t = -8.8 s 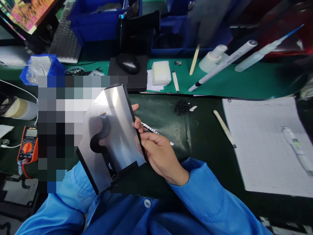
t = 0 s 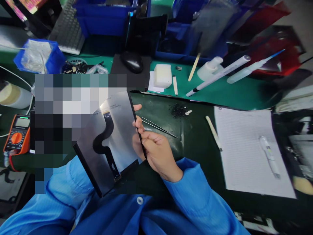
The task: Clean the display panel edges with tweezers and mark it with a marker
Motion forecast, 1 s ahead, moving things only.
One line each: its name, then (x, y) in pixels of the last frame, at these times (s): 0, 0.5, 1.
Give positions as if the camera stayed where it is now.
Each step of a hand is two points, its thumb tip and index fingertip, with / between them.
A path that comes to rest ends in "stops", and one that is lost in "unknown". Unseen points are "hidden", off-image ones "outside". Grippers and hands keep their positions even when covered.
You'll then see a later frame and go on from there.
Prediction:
right hand: (139, 138)/(138, 142) (140, 138)/(138, 140) (152, 125)/(150, 121)

